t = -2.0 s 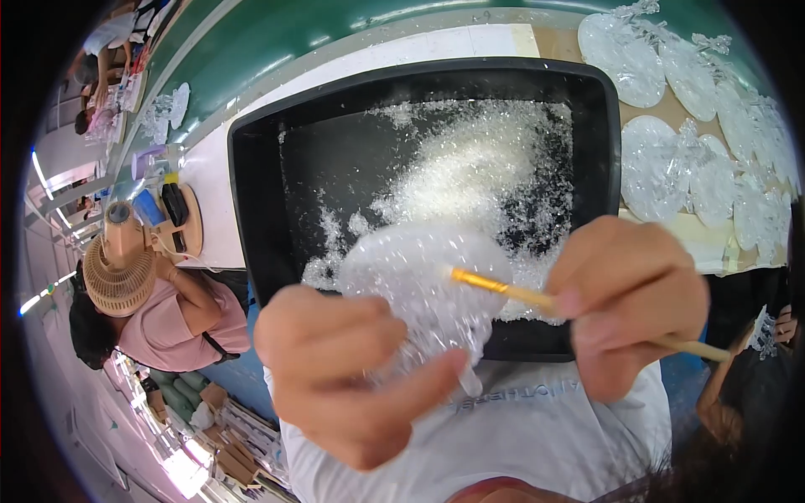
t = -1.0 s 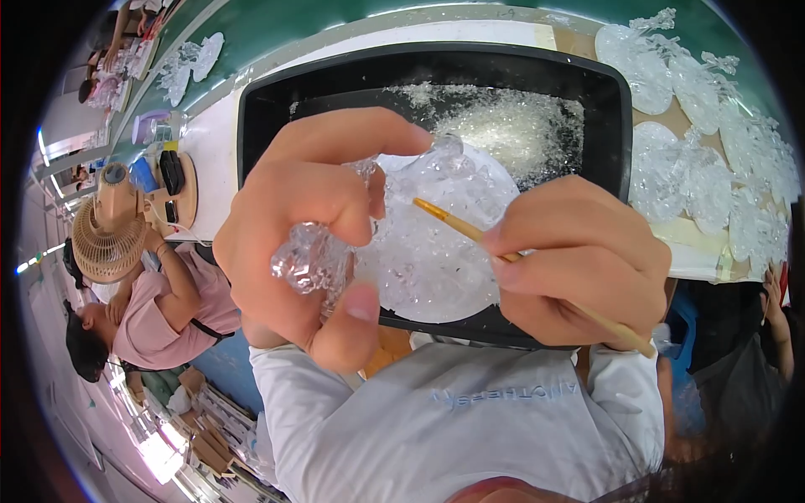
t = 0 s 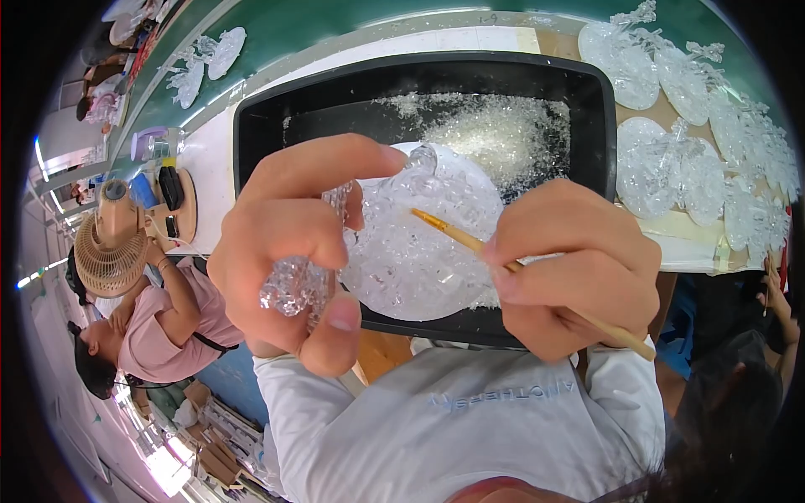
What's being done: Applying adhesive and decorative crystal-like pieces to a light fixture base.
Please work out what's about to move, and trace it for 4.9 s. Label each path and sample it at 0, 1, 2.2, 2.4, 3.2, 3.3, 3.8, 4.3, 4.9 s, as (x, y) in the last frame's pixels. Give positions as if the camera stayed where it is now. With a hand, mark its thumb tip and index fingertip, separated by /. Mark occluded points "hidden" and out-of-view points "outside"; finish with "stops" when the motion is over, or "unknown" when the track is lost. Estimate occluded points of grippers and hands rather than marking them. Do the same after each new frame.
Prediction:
small wooden paintbrush: (528, 275) (547, 294) (683, 309) (683, 297) outside outside outside (489, 166) (509, 233)
clear cross ornament on round base: (405, 235) (408, 234) (338, 2) outside outside stops
clear cross ornament on round base: (224, 53) (224, 53) (224, 53) (224, 53) outside outside outside (485, 217) (475, 222)
left hand: (360, 297)/(324, 241) (361, 314)/(327, 254) outside outside (354, 164)/(379, 105) (393, 182)/(421, 123) (413, 284)/(452, 238) (448, 247)/(437, 166) (452, 261)/(435, 187)
right hand: (515, 267)/(526, 284) (523, 293)/(538, 310) (693, 345)/(705, 321) (688, 299)/(699, 284) outside outside unknown

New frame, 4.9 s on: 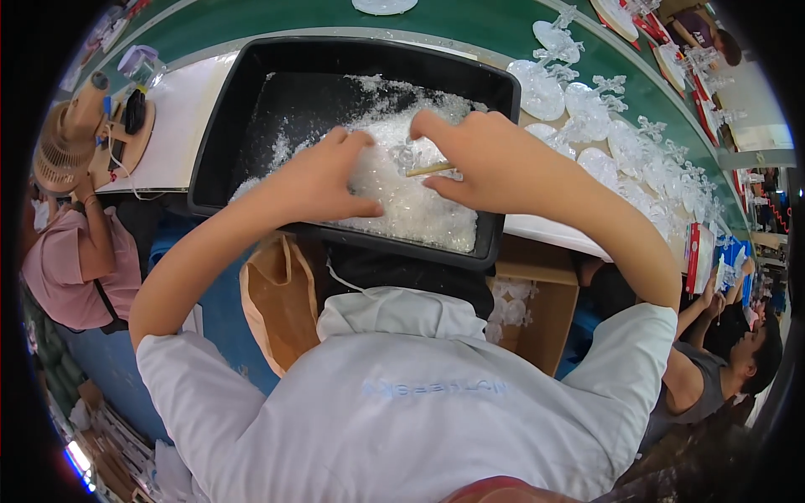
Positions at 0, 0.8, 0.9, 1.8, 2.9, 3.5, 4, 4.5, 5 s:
small wooden paintbrush: (434, 169) (467, 165) (467, 179) (457, 157) hidden (633, 38) (571, 65) (436, 147) (497, 155)
clear cross ornament on round base: (409, 157) (396, 122) (388, 117) (360, 84) (688, 239) hidden hidden (685, 219) (685, 219)
clear cross ornament on round base: (384, 5) (384, 5) (384, 5) (384, 5) (384, 5) (384, 5) (584, 29) (417, 147) (415, 177)
left hand: (378, 205)/(375, 145) (322, 86)/(347, 52) (302, 81)/(327, 48) (252, 82)/(300, 45) (314, 111)/(329, 106) (335, 144)/(350, 120) (420, 165)/(454, 126) (331, 191)/(349, 138) (361, 205)/(373, 146)
right hand: (428, 172)/(425, 142) (441, 141)/(431, 109) (438, 138)/(425, 110) (435, 117)/(432, 102) (712, 222)/(708, 228) (631, 48)/(635, 40) (611, 5)/(619, 18) (457, 136)/(453, 108) (461, 178)/(429, 140)

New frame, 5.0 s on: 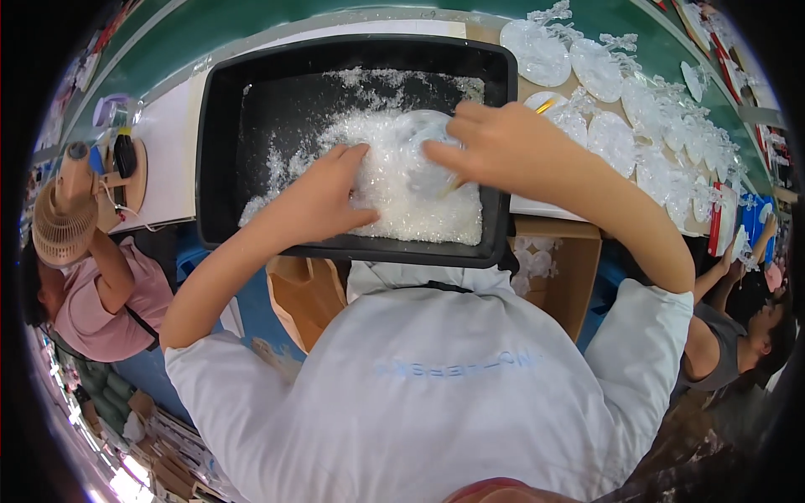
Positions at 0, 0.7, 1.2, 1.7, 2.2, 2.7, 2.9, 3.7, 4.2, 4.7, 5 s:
small wooden paintbrush: (497, 148) (423, 185) (461, 116) (589, 185) (494, 196) (478, 201) (480, 198) (495, 191) (483, 203) (490, 172) (494, 148)
clear cross ornament on round base: (421, 153) (414, 164) (390, 138) (443, 163) (388, 144) (334, 159) (335, 154) (356, 164) (349, 104) (371, 112) (369, 116)
left hand: (366, 206)/(368, 142) (382, 199)/(384, 167) (344, 135)/(337, 157) (312, 113)/(331, 86) (262, 157)/(300, 72) (186, 237)/(230, 112) (187, 236)/(241, 98) (219, 242)/(257, 119) (191, 157)/(220, 91) (380, 66)/(343, 72) (336, 50)/(341, 22)
right hand: (461, 173)/(420, 143) (427, 175)/(387, 141) (449, 144)/(450, 137) (512, 191)/(515, 195) (473, 175)/(478, 159) (447, 162)/(471, 168) (445, 166)/(476, 181) (444, 167)/(488, 182) (453, 126)/(485, 131) (473, 26)/outside (540, 139)/(493, 115)

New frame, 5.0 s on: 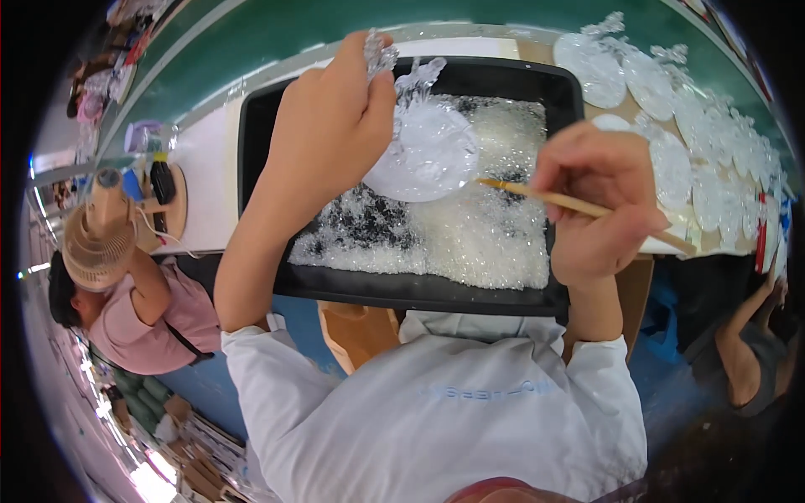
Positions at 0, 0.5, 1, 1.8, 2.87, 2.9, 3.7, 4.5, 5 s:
small wooden paintbrush: (581, 207) (500, 217) (473, 231) (640, 206) (534, 219) (536, 216) (600, 207) (591, 223) (594, 229)
clear cross ornament on round base: (421, 145) (412, 138) (418, 132) (433, 128) (453, 201) (452, 201) (430, 167) (436, 173) (431, 176)
left hand: (383, 77)/(384, 44) (360, 82)/(358, 46) (367, 86)/(362, 47) (422, 185)/(478, 188) (426, 264)/(468, 301) (426, 266)/(467, 301) (370, 248)/(367, 176) (372, 262)/(364, 181) (370, 259)/(362, 180)
right hand: (635, 204)/(575, 163) (491, 229)/(492, 217) (468, 239)/(467, 235) (644, 267)/(660, 272) (505, 219)/(517, 205) (507, 219)/(519, 204) (583, 222)/(605, 218) (557, 227)/(570, 211) (564, 232)/(578, 221)

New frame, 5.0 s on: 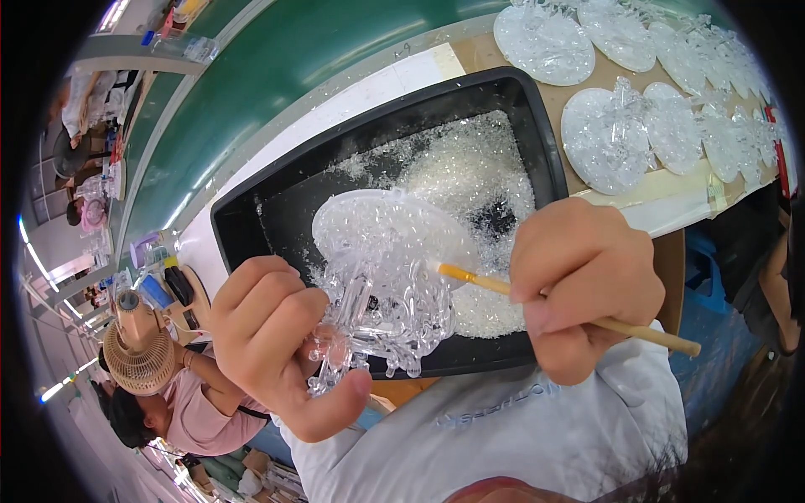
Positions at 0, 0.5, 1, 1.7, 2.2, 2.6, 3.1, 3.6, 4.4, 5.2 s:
small wooden paintbrush: (566, 306) (569, 306) (483, 298) (466, 297) (492, 294) (509, 304) (523, 304) (501, 322) (525, 304) (521, 321)
clear cross ornament on round base: (384, 270) (373, 259) (367, 273) (371, 281) (369, 274) (360, 272) (358, 270) (356, 268) (351, 268) (349, 266)
left hand: (349, 369)/(314, 307) (307, 280)/(297, 263) (301, 257)/(279, 203) (313, 275)/(288, 219) (309, 283)/(278, 228) (306, 283)/(262, 228) (309, 293)/(255, 242) (318, 292)/(276, 246) (307, 313)/(263, 261) (285, 307)/(234, 268)
right hand: (531, 313)/(539, 308) (558, 327)/(588, 325) (466, 304)/(470, 299) (450, 306)/(447, 300) (468, 305)/(473, 293) (489, 302)/(486, 306) (485, 314)/(482, 308) (474, 330)/(469, 329) (502, 301)/(497, 306) (491, 325)/(495, 320)

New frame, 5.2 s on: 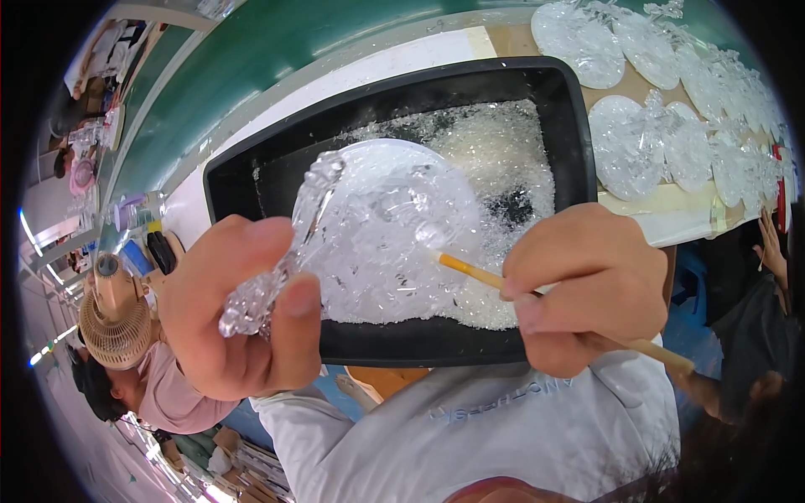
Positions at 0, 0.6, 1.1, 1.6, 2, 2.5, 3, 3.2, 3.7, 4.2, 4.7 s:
small wooden paintbrush: (562, 309) (606, 298) (611, 301) (618, 310) (603, 321) (550, 305) (525, 322) (529, 322) (658, 358) (711, 314) (710, 325)
clear cross ornament on round base: (380, 234) (363, 226) (347, 234) (343, 250) (367, 243) (379, 246) (395, 243) (387, 242) outside outside outside
clear cross ornament on round base: (577, 44) (577, 44) (577, 44) (577, 44) (577, 44) (577, 44) (577, 44) (577, 44) (577, 44) (577, 44) outside
left hand: (293, 278)/(240, 222) (230, 287)/(153, 226) (255, 352)/(169, 319) (281, 352)/(239, 307) (261, 298)/(224, 247) (315, 268)/(274, 174) (329, 256)/(297, 175) (323, 242)/(297, 165) outside outside unknown
right hand: (525, 313)/(540, 306) (538, 300)/(581, 288) (546, 304)/(595, 300) (573, 352)/(611, 327) (574, 337)/(635, 334) (522, 297)/(525, 302) (480, 315)/(489, 317) (484, 311)/(488, 313) (617, 346)/(656, 356) (700, 298)/(715, 298) (699, 318)/(726, 309)

